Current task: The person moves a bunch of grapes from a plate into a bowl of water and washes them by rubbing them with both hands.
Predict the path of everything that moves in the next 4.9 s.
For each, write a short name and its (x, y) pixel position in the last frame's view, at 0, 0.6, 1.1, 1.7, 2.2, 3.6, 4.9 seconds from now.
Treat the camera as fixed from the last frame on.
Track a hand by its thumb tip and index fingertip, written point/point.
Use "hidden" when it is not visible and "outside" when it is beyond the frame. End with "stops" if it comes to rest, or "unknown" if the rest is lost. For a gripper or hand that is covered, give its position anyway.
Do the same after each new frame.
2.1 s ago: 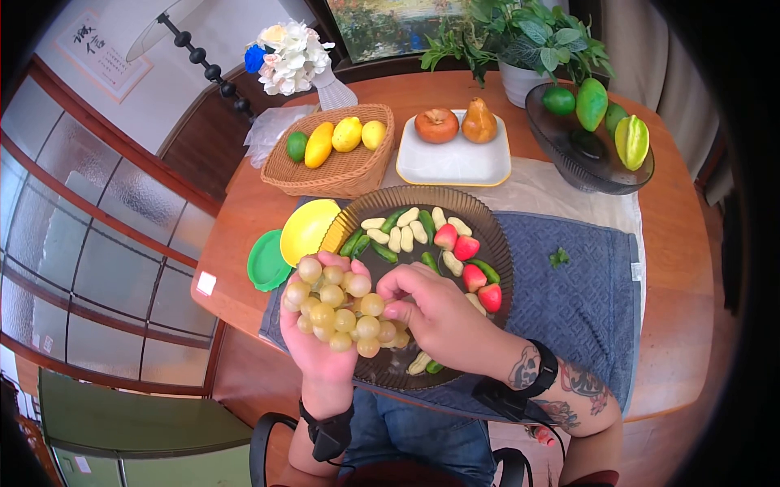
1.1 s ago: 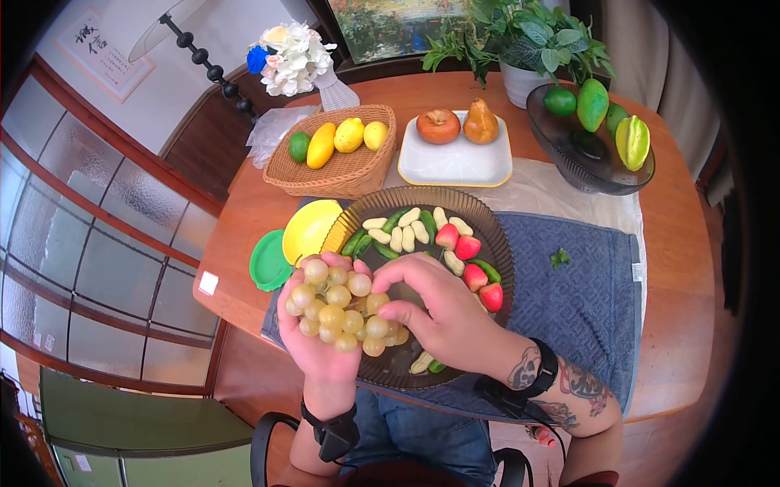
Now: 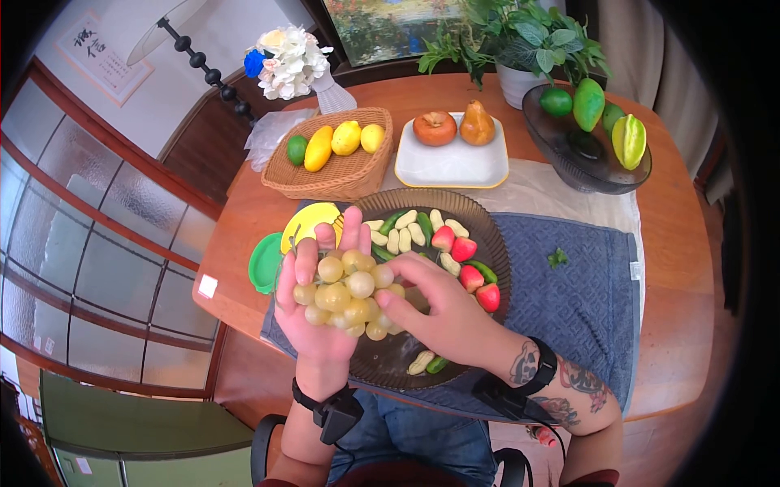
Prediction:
bunch of green grapes: (347, 295) (354, 291) (346, 292) (351, 279) (394, 296) (392, 293) (408, 276)
left hand: (284, 252)/(305, 289) (289, 253)/(306, 284) (270, 259)/(287, 288) (267, 269)/(279, 267) (393, 307)/(392, 269) (367, 272)/(378, 253) (406, 317)/(388, 265)
right hand: (377, 304)/(380, 283) (396, 299)/(406, 286) (381, 297)/(382, 269) (403, 296)/(400, 264) (413, 285)/(406, 264) (422, 258)/(407, 241) (417, 257)/(423, 234)

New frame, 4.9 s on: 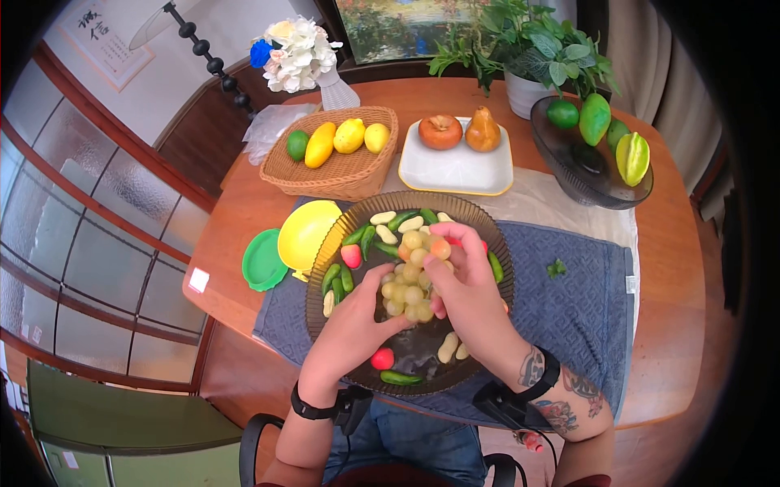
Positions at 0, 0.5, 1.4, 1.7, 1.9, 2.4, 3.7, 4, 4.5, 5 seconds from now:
bunch of green grapes: (412, 281) (402, 285) (397, 296) (387, 273) (387, 275) (402, 297) (398, 275) (389, 277) (385, 303) (391, 306)
left hand: (407, 322)/(390, 268) (424, 328)/(380, 248) (398, 288)/(379, 262) (358, 277)/(344, 240) (352, 275)/(342, 239) (384, 281)/(390, 259) (398, 298)/(386, 278) (381, 278)/(373, 266) (375, 276)/(381, 266) (378, 279)/(384, 258)
right hand: (424, 262)/(430, 239) (424, 269)/(415, 243) (397, 336)/(410, 268) (412, 286)/(417, 252) (422, 263)/(429, 239) (427, 275)/(435, 236) (441, 250)/(429, 236) (439, 269)/(445, 218) (399, 333)/(397, 259) (411, 339)/(422, 308)

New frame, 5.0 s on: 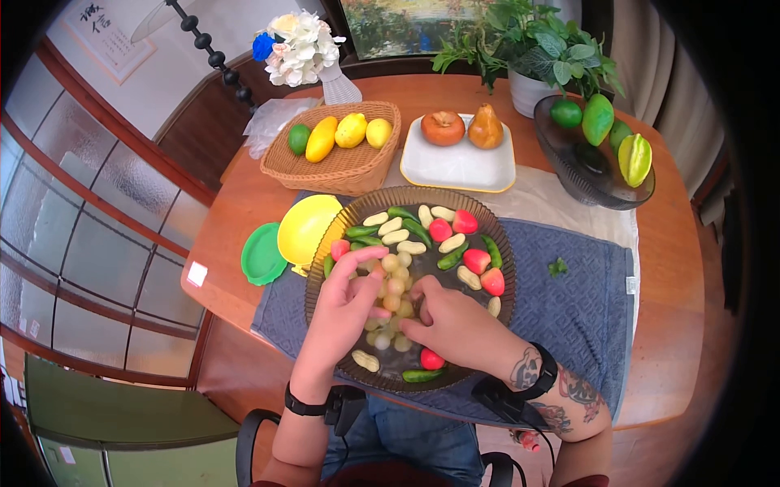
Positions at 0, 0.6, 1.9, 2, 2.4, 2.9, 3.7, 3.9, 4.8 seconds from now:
bunch of green grapes: (391, 302) (392, 299) (404, 282) (402, 280) (405, 283) (401, 288) (399, 292) (399, 289) (395, 302)
left hand: (379, 274)/(385, 253) (373, 271)/(383, 245) (417, 304)/(394, 259) (408, 286)/(387, 250) (396, 288)/(390, 266) (403, 298)/(394, 274) (384, 274)/(385, 271) (383, 276)/(386, 274) (374, 269)/(380, 274)
right hand: (411, 335)/(422, 305) (407, 346)/(416, 283) (431, 251)/(418, 252) (428, 253)/(417, 247) (414, 262)/(418, 241) (416, 266)/(414, 254) (425, 275)/(415, 240) (403, 294)/(406, 240) (406, 290)/(411, 263)

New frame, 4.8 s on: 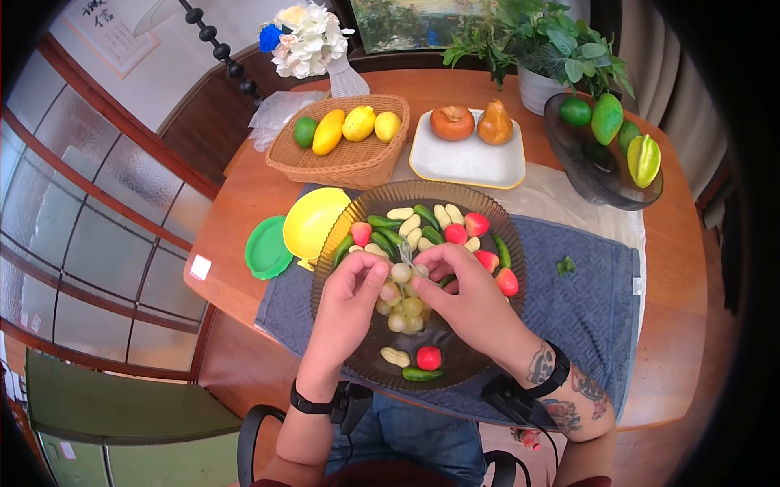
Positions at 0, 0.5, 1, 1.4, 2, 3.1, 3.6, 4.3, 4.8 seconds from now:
bunch of green grapes: (405, 298) (401, 295) (401, 288) (395, 287) (392, 292) (402, 294) (413, 292) (431, 318) (432, 297)
left hand: (384, 264)/(390, 269) (373, 262)/(380, 266) (375, 261)/(382, 262) (364, 258)/(366, 242) (363, 256)/(372, 241) (371, 261)/(382, 249) (371, 261)/(381, 250) (423, 340)/(423, 281) (418, 306)/(405, 264)
right hand: (416, 286)/(421, 259) (432, 282)/(418, 276) (427, 274)/(425, 253) (428, 276)/(435, 239) (483, 356)/(504, 159) (498, 298)/(516, 187) outside (440, 322)/(416, 269) (435, 329)/(445, 296)

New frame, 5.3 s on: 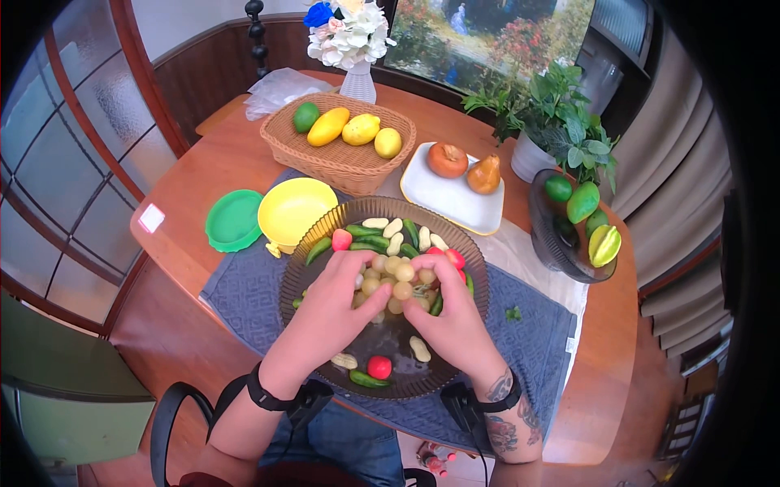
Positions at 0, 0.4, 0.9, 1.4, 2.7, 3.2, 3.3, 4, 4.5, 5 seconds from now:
bunch of green grapes: (395, 286) (407, 293) (413, 299) (408, 313) (392, 308) (392, 308) (392, 308) (392, 308) (392, 308) (381, 305)
left hand: (388, 292)/(372, 259) (399, 325)/(387, 277) (401, 319)/(401, 275) (375, 311)/(395, 289) (286, 269)/(288, 238) unknown
right hand: (404, 305)/(412, 270) (413, 292)/(422, 253) (415, 291)/(408, 261) (413, 351)/(420, 294) outside unknown

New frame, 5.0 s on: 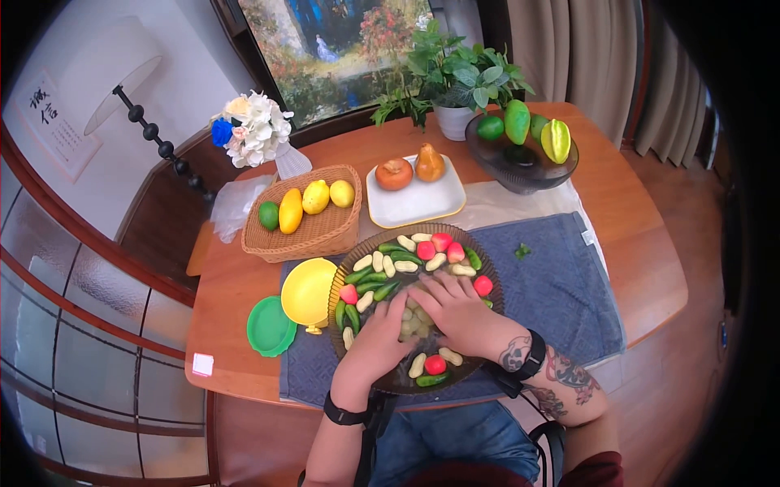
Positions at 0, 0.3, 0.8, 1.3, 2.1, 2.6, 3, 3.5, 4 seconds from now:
bunch of green grapes: (414, 319) (410, 309) (408, 316) (410, 304) (420, 334) (421, 332) (418, 323) (436, 298) (425, 321)
left hand: (415, 340)/(405, 290) (413, 318)/(399, 282) (376, 287)/(378, 272) (387, 294)/(385, 277) (404, 303)/(395, 289) (405, 307)/(407, 291) (413, 313)/(401, 277) (420, 319)/(416, 301) (368, 294)/(354, 267)
right hand: (440, 328)/(415, 288) (429, 331)/(428, 292) (413, 327)/(408, 294) (425, 320)/(417, 267) (422, 320)/(424, 298) (417, 327)/(410, 279) (420, 306)/(416, 278) (440, 272)/(433, 252) (441, 295)/(459, 298)

